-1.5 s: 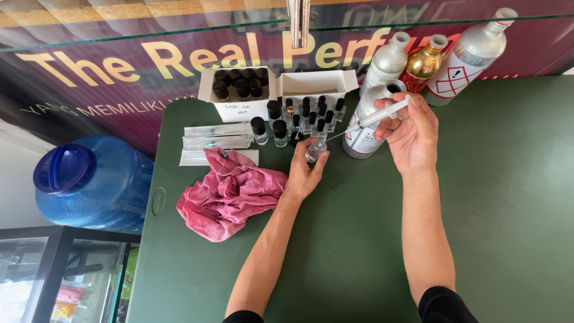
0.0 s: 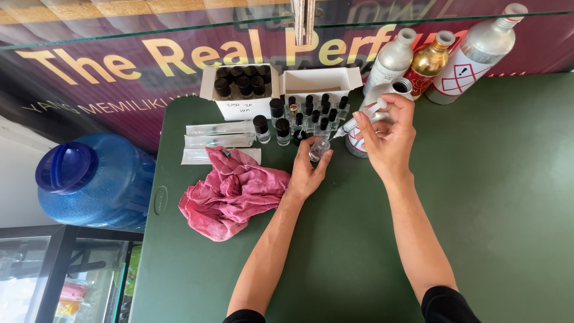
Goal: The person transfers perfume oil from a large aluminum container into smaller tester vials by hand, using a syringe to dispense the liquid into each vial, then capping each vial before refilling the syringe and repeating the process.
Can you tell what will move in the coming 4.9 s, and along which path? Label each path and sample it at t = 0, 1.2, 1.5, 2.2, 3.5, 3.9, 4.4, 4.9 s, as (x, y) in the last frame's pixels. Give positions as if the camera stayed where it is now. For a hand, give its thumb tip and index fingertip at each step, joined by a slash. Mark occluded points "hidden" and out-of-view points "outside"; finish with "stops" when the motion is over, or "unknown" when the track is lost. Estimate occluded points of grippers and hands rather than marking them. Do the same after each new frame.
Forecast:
clear plastic syringe with needle: (357, 120) (366, 115) (390, 108) (376, 115) (388, 109) stops
right hand: (358, 114)/(383, 96) (368, 110)/(390, 91) (393, 103)/(422, 86) (384, 107)/(404, 90) (397, 101)/(420, 88) stops

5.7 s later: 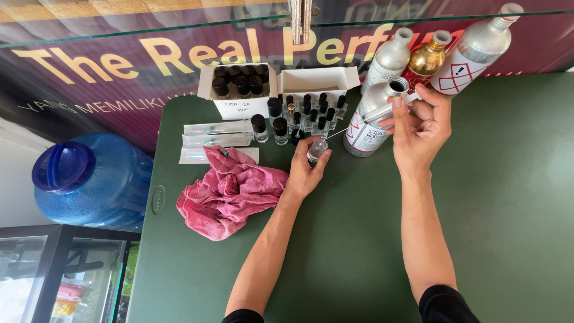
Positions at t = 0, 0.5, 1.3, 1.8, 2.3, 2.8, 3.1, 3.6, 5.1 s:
clear plastic syringe with needle: (385, 109) (384, 110) (383, 110) (383, 110) (383, 110) (383, 111) (379, 116) (368, 121) (438, 104)
right hand: (396, 101)/(417, 88) (396, 101)/(418, 89) (394, 102)/(414, 89) (393, 102)/(413, 90) (394, 101)/(413, 90) (393, 103)/(415, 90) (388, 111)/(407, 97) (375, 117)/(391, 102) (457, 98)/(479, 87)

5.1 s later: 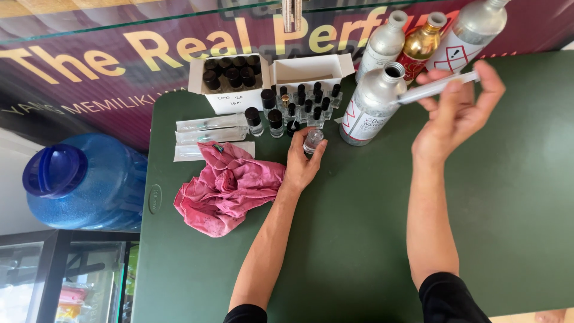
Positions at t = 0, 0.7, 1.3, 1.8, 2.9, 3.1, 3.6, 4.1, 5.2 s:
clear plastic syringe with needle: (434, 88) outside (408, 46) (398, 61) (397, 71) stops
left hand: (324, 142)/(314, 130) (324, 140)/(313, 127) (323, 138)/(312, 127) (322, 137)/(313, 127) (329, 143)/(314, 129) (333, 142)/(316, 124) (377, 132)/(351, 82) (380, 135)/(346, 97) (376, 139)/(346, 104)
right hand: (453, 82)/(475, 69) outside (423, 22)/(410, 14) (399, 58)/(397, 48) (394, 69)/(396, 66) (393, 70)/(395, 66) (392, 69)/(393, 66) (398, 67)/(392, 65) (396, 67)/(395, 65)

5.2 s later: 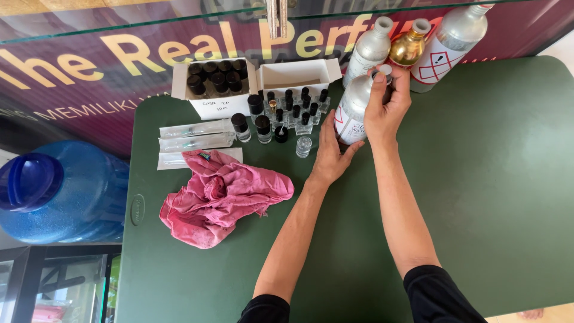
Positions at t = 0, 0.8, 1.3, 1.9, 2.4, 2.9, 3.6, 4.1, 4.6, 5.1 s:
right hand: (380, 74)/(380, 72) (379, 76)/(379, 77) (379, 78)/(380, 76) (379, 77)/(380, 75) (376, 73)/(377, 66) (378, 74)/(382, 62) (377, 76)/(378, 69) (379, 73)/(382, 60) (378, 74)/(379, 64) (374, 78)/(418, 50)

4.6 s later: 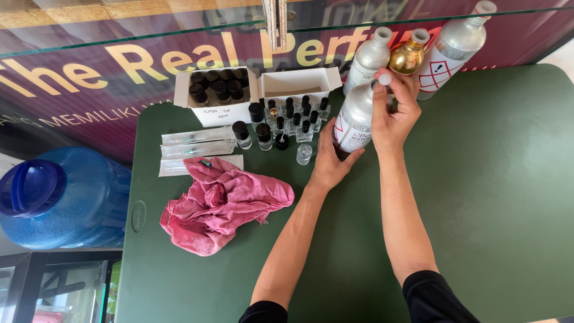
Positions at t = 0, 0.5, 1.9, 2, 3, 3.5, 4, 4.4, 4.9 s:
clear plastic syringe with needle: (382, 83) (380, 85) (384, 83) (393, 78) (406, 73) (418, 68) (402, 83) (398, 82) (384, 86)
right hand: (378, 84)/(379, 73) (375, 87)/(418, 60) (392, 80)/(402, 66) (409, 71)/(422, 49) (421, 60)/(415, 44) (467, 52)/(452, 33) (428, 83)/(411, 57) (421, 85)/(407, 59) (393, 86)/(385, 75)

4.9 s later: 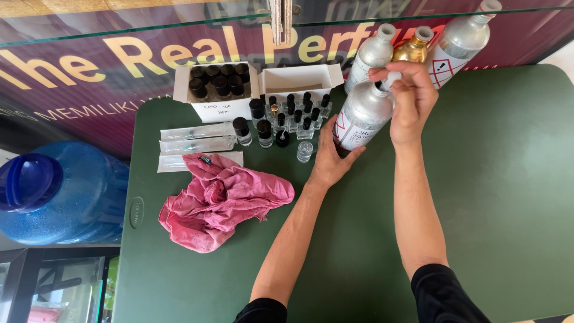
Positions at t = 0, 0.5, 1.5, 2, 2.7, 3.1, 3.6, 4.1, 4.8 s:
right hand: (397, 83)/(389, 71) (385, 85)/(400, 56) (382, 80)/(390, 64) (383, 80)/(385, 71) (382, 78)/(398, 59) (382, 77)/(397, 62) (383, 77)/(396, 61) (386, 75)/(397, 62) (388, 74)/(393, 64)

